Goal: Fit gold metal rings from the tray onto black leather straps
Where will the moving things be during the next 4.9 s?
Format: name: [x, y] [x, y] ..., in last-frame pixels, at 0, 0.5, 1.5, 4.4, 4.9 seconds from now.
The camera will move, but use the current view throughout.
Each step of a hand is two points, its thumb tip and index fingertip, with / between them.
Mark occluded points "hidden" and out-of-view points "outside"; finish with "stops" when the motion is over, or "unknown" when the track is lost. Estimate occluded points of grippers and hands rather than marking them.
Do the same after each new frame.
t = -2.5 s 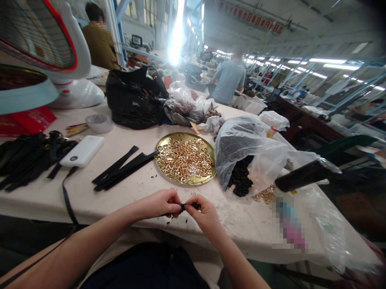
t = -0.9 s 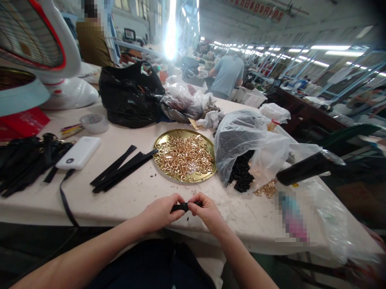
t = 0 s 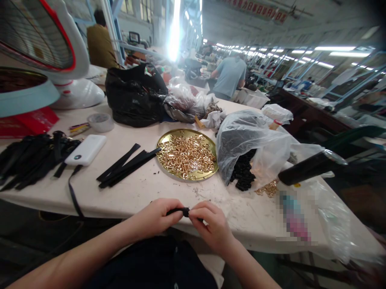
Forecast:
black leather strap: [182, 211] [182, 208] [183, 207] [35, 161] hidden
left hand: [182, 215]/[184, 219] [178, 209]/[179, 215] [181, 210]/[180, 211] [57, 166]/[61, 158] [122, 159]/[121, 158]
right hand: [193, 215]/[188, 218] [189, 208]/[188, 211] [188, 208]/[188, 207] unknown

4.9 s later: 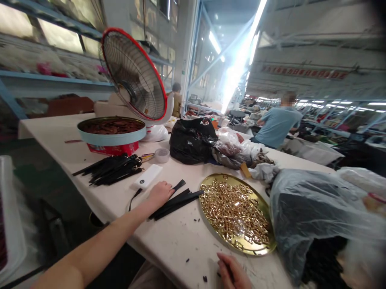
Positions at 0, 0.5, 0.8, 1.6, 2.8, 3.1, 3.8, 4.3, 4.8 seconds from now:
black leather strap: [173, 189] [189, 205] outside outside [238, 270] [233, 265] [229, 260] [229, 266] [229, 270]
small black keeper loop: hidden hidden hidden hidden [293, 269] [265, 266] [251, 258] [243, 265] [238, 271]
left hand: [172, 191]/[171, 189] [196, 203]/[194, 205] outside/[231, 286] [248, 277]/outside [249, 270]/[247, 280] [243, 269]/[240, 279] [234, 263]/[231, 274] [230, 268]/[226, 278] [230, 273]/[227, 285]
right hand: [220, 263]/[216, 256] [227, 258]/[223, 251] [253, 257]/[255, 274] [252, 253]/[251, 268] [300, 273]/[292, 259] [268, 270]/[267, 261] [253, 266]/[253, 264] [247, 273]/[248, 266] [241, 280]/[245, 275]

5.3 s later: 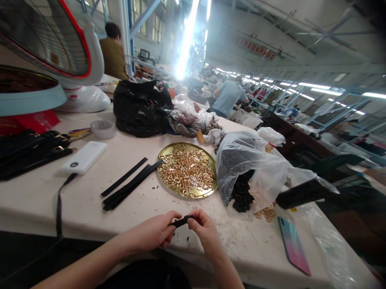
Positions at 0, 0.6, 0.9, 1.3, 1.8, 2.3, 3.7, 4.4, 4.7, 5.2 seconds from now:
black leather strap: [178, 223] [167, 210] [166, 198] [169, 203] [174, 209] [175, 212] [184, 215] stops
gold metal buckle ring: hidden [185, 184] [186, 193] [182, 201] [185, 208] [186, 204] [188, 217] [183, 215] [184, 214] hidden
left hand: [178, 226]/[183, 221] [173, 200]/[173, 204] [178, 197]/[175, 198] [182, 202]/[178, 205] [186, 213]/[186, 212] [177, 211]/[176, 218] [188, 216]/[182, 223] [186, 221]/[180, 225] [188, 218]/[184, 212] [187, 218]/[183, 224]
right hand: [185, 222]/[187, 219] [186, 184]/[189, 185] [185, 191]/[189, 194] [184, 202]/[183, 199] [186, 207]/[185, 206] [191, 209]/[191, 204] [192, 208]/[193, 216] [188, 215]/[188, 218] [194, 222]/[186, 228] [231, 198]/[231, 198]

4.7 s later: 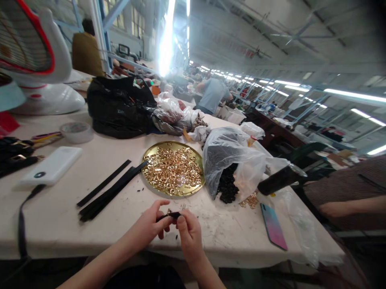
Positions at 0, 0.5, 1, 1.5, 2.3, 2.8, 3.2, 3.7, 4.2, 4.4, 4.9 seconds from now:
black leather strap: [168, 216] [169, 218] [177, 209] [170, 214] [166, 221] [166, 229] [169, 233] [167, 235] [167, 242] [168, 243] [167, 237]
gold metal buckle ring: [169, 214] hidden hidden hidden [171, 220] [172, 226] [184, 224] [185, 229] [184, 232] [184, 233] [184, 235]
small black keeper loop: hidden hidden [194, 203] [185, 208] hidden hidden hidden hidden hidden hidden hidden
left hand: [174, 217]/[171, 211] [174, 217]/[170, 224] [183, 208]/[182, 214] [177, 214]/[175, 221] [173, 220]/[175, 200] [170, 229]/[169, 225] [166, 239]/[167, 235] [168, 240]/[168, 236] [167, 242]/[167, 241] [168, 242]/[168, 241] [167, 243]/[164, 248]
right hand: [179, 220]/[172, 227] [218, 192]/[217, 192] [198, 207]/[197, 202] [188, 209]/[188, 208] [176, 218]/[175, 211] [171, 236]/[176, 227] [177, 227]/[182, 226] [174, 229]/[178, 224] [174, 238]/[170, 239] [173, 239]/[170, 240] [173, 233]/[174, 232]

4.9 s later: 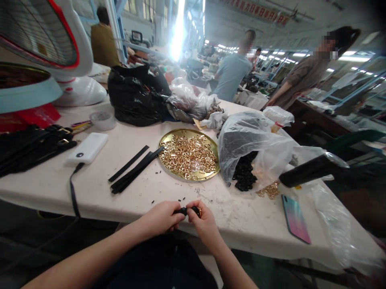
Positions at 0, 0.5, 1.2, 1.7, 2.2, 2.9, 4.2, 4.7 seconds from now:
black leather strap: [183, 211] [179, 214] [175, 213] [175, 207] [112, 155] stops
black leather strap: [130, 163] [130, 163] [130, 163] [130, 163] [130, 163] [157, 185] [181, 185] [187, 213]
gold metal buckle ring: [198, 211] [192, 213] [183, 211] [184, 204] [123, 146] [127, 142] stops
left hand: [182, 217]/[180, 221] [179, 217]/[176, 221] [174, 215]/[171, 219] [175, 212]/[172, 217] [121, 148]/[119, 149] [170, 171]/[167, 170] [180, 183]/[179, 178] [182, 218]/[182, 218]
right hand: [188, 210]/[188, 209] [185, 214]/[185, 214] [181, 212]/[183, 216] [180, 205]/[182, 211] [187, 192]/[186, 191] [246, 181]/[242, 178] [201, 194]/[198, 193] [202, 194]/[199, 190]

